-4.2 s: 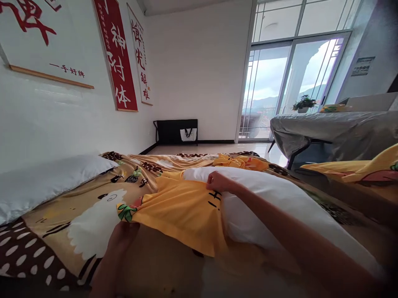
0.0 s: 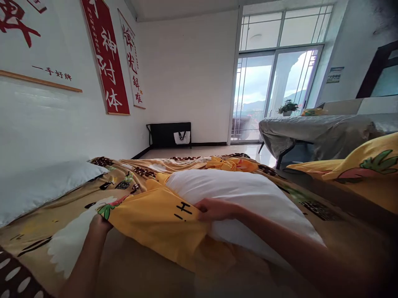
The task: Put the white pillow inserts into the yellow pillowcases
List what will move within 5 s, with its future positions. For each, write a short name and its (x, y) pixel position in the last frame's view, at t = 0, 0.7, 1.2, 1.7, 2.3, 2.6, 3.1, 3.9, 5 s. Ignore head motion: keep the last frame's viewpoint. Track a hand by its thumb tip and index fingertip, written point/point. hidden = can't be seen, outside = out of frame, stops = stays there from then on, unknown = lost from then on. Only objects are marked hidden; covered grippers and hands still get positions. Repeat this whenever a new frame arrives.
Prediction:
white pillow insert: (243, 203) (243, 203) (243, 203) (234, 209) (237, 204) (245, 190) (243, 202) (251, 212) (246, 206)
yellow carrot-print pillowcase: (162, 222) (155, 221) (164, 218) (157, 225) (153, 217) (148, 210) (130, 187) (130, 193) (137, 190)
right hand: (199, 219)/(199, 222) (176, 207)/(179, 206) (178, 193)/(178, 189) (207, 171)/(208, 164) (218, 159)/(220, 162) (230, 155)/(232, 154) (226, 220)/(221, 208) (186, 185)/(185, 173) (168, 191)/(164, 176)

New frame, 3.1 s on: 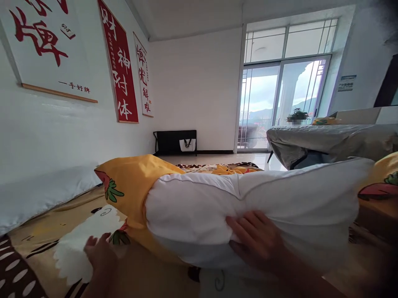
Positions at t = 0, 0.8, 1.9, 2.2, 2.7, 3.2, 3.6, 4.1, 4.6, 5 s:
white pillow insert: (249, 215) (255, 227) (251, 221) (252, 221) (250, 222) (246, 220) (244, 220) (245, 216) (248, 217) (244, 214)
yellow carrot-print pillowcase: (136, 195) (135, 200) (142, 197) (140, 196) (139, 198) (137, 200) (139, 200) (149, 193) (150, 190) (147, 195)
left hand: (107, 224)/(98, 220) (165, 177)/(163, 180) (166, 160)/(162, 170) (154, 161)/(152, 168) (163, 175)/(164, 176) (158, 179)/(157, 180) (161, 181)/(158, 182) (189, 182)/(191, 177) (182, 185)/(178, 185) (185, 177)/(184, 172)
right hand: (231, 234)/(226, 221) (190, 195)/(189, 182) (172, 200)/(169, 185) (174, 195)/(171, 180) (173, 198)/(170, 175) (172, 201)/(167, 184) (172, 202)/(167, 186) (178, 193)/(175, 188) (198, 181)/(190, 175) (191, 184)/(197, 169)

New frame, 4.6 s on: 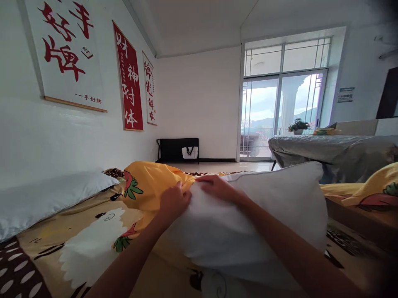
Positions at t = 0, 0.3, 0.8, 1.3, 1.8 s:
yellow carrot-print pillowcase: (155, 195) (153, 199) (153, 191) (167, 196) (167, 198)
left hand: (185, 190)/(182, 190) (189, 184)/(187, 179) (189, 179)/(188, 180) (201, 192)/(201, 193) (209, 208)/(213, 196)
right hand: (201, 187)/(193, 181) (194, 190)/(200, 176) (200, 216)/(196, 197) unknown

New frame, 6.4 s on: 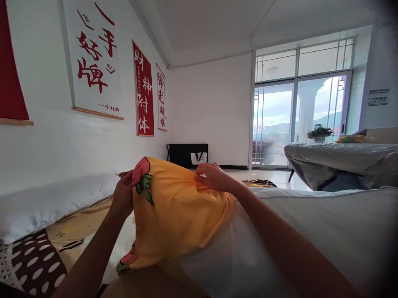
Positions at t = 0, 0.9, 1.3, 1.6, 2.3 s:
left hand: (146, 178)/(143, 172) (147, 211)/(145, 200) (152, 217)/(150, 216) (142, 210)/(142, 212) (149, 224)/(151, 226)
right hand: (195, 175)/(196, 180) (168, 170)/(165, 170) (175, 169)/(169, 168) (178, 165)/(176, 168) (179, 166)/(176, 170)

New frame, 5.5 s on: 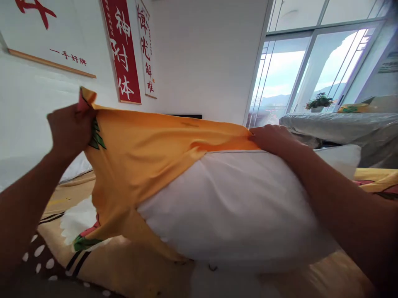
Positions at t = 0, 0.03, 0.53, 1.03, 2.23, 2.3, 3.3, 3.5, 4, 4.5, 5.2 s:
white pillow insert: (236, 207) (236, 207) (223, 187) (223, 190) (227, 181) (226, 179) (216, 203) (219, 206) (225, 214) (231, 215) (228, 216)
yellow carrot-print pillowcase: (140, 161) (143, 162) (147, 179) (147, 194) (159, 203) (160, 205) (139, 211) (141, 213) (136, 209) (137, 201) (133, 208)
left hand: (90, 114)/(84, 121) (95, 116)/(89, 123) (186, 211)/(185, 208) (206, 223)/(195, 217) (192, 184)/(191, 188) (193, 185)/(191, 189) (175, 201)/(171, 206) (168, 174)/(174, 164) (167, 158)/(169, 158) (194, 171)/(193, 169) (165, 184)/(169, 183)
right hand: (247, 136)/(255, 141) (247, 134)/(255, 141) (212, 228)/(209, 199) (213, 207)/(202, 196) (180, 185)/(178, 187) (180, 188)/(177, 191) (186, 183)/(188, 170) (187, 190)/(186, 172) (185, 216)/(178, 183) (176, 224)/(174, 213) (186, 209)/(181, 184)

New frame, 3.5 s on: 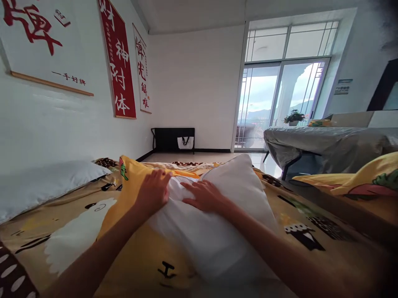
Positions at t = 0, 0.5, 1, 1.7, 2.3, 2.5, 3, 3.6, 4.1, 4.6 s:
white pillow insert: (215, 215) (220, 222) (225, 223) (222, 224) (223, 237) (222, 237) (240, 220) (227, 210) (228, 198) (228, 192)
yellow carrot-print pillowcase: (140, 228) (136, 223) (136, 215) (133, 222) (131, 214) (133, 208) (153, 174) (163, 191) (165, 194) (164, 195)
left hand: (166, 187)/(171, 177) (165, 172)/(167, 171) (190, 183)/(189, 181) (163, 197)/(167, 195) (184, 245)/(182, 246) (178, 239)/(177, 244) (170, 205)/(169, 209) (190, 214)/(189, 208) (202, 225)/(198, 219) (211, 224)/(200, 224)
right hand: (184, 201)/(182, 184) (183, 228)/(175, 195) (174, 236)/(172, 225) (184, 220)/(178, 196) (190, 191)/(180, 193) (195, 185)/(192, 191) (211, 151)/(208, 151) (214, 216)/(214, 189) (222, 217)/(214, 208) (190, 188)/(190, 189)

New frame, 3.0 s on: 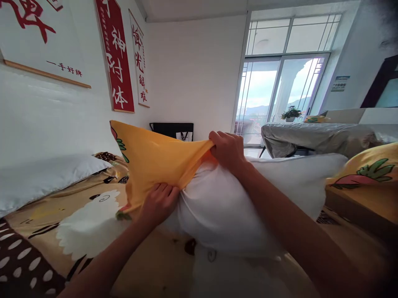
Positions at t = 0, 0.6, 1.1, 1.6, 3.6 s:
white pillow insert: (239, 203) (226, 198) (227, 187) (227, 181) (198, 206)
yellow carrot-print pillowcase: (159, 164) (166, 182) (168, 184) (168, 185) (202, 160)
left hand: (176, 192)/(174, 196) (192, 201)/(191, 197) (203, 212)/(199, 207) (212, 210)/(201, 210) (159, 214)/(163, 214)
right hand: (213, 143)/(210, 143) (214, 203)/(214, 179) (221, 204)/(214, 197) (193, 178)/(192, 179) (206, 186)/(203, 182)

